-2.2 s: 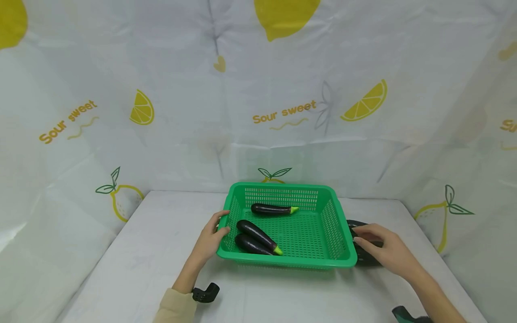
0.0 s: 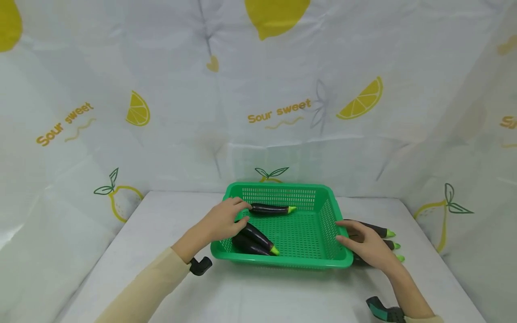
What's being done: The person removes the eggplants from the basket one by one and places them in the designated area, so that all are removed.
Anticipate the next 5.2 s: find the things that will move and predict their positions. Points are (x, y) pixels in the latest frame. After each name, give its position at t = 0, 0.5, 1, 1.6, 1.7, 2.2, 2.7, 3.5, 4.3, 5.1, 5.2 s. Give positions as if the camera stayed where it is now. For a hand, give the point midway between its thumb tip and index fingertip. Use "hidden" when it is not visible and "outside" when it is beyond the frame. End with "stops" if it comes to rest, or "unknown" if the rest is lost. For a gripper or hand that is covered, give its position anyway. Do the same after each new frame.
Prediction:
dark purple eggplant: (255, 236) (255, 236) (256, 235) (257, 235) (258, 235) (257, 235) (257, 236) (261, 229) (247, 216) (216, 207) (212, 206)
left hand: (256, 216) (268, 227) (274, 237) (276, 239) (276, 239) (275, 242) (276, 242) (276, 233) (262, 220) (229, 208) (225, 207)

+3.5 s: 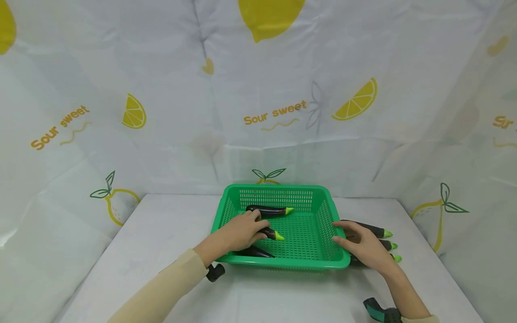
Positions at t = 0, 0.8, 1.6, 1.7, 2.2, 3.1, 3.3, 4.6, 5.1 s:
dark purple eggplant: (258, 231) (244, 218) (213, 208) (208, 208) (192, 205) (192, 225) (190, 230) stops
left hand: (274, 234) (259, 221) (226, 210) (222, 209) (204, 206) (206, 226) (206, 230) (209, 212) (225, 211)

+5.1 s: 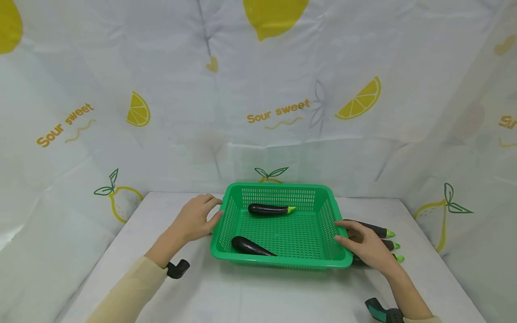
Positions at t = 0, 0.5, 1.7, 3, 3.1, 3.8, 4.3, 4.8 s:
dark purple eggplant: (253, 249) (253, 249) (253, 249) (259, 238) (259, 238) (259, 234) (255, 227) (245, 222)
left hand: (228, 210) (246, 217) (266, 243) (272, 241) (272, 240) (271, 235) (266, 227) (254, 222)

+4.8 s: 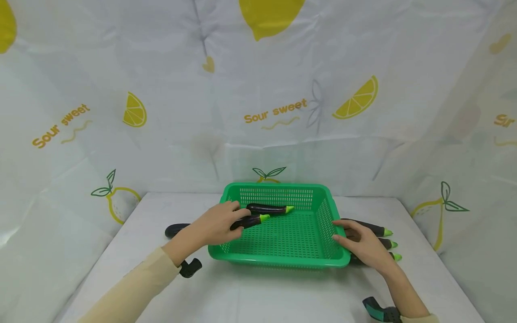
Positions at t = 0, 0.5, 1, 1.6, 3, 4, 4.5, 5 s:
dark purple eggplant: (242, 223) (228, 218) (214, 215) (198, 216) (189, 238) stops
left hand: (252, 222) (237, 220) (222, 216) (206, 217) (202, 239) (200, 240) (201, 235) (206, 225)

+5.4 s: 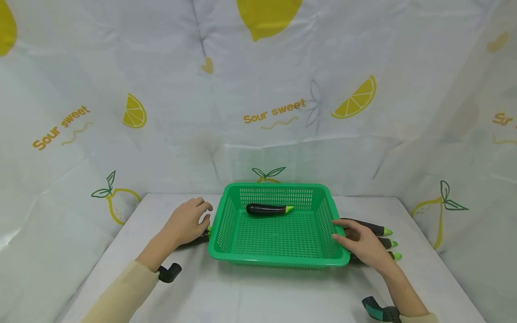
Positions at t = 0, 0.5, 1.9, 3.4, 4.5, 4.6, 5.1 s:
dark purple eggplant: (268, 210) (268, 210) (268, 210) (269, 211) (261, 208) (261, 208) (252, 207)
left hand: (215, 215) (231, 207) (275, 201) (280, 212) (271, 210) (269, 210) (257, 209)

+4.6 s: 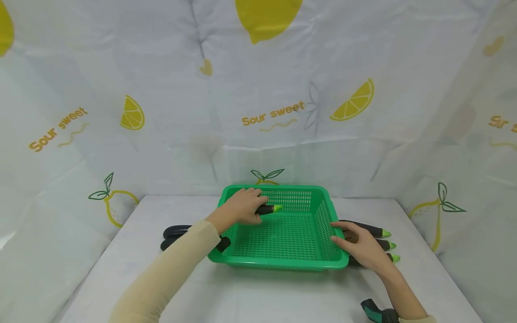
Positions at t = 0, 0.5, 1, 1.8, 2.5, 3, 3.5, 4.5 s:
dark purple eggplant: (259, 210) (251, 209) (238, 208) (206, 210) (191, 225) (189, 238) (186, 250) (185, 252)
left hand: (268, 212) (256, 211) (241, 210) (210, 212) (198, 227) (197, 239) (197, 249) (203, 245)
right hand: (339, 232) (338, 232) (338, 232) (338, 231) (338, 231) (339, 231) (339, 231) (351, 233)

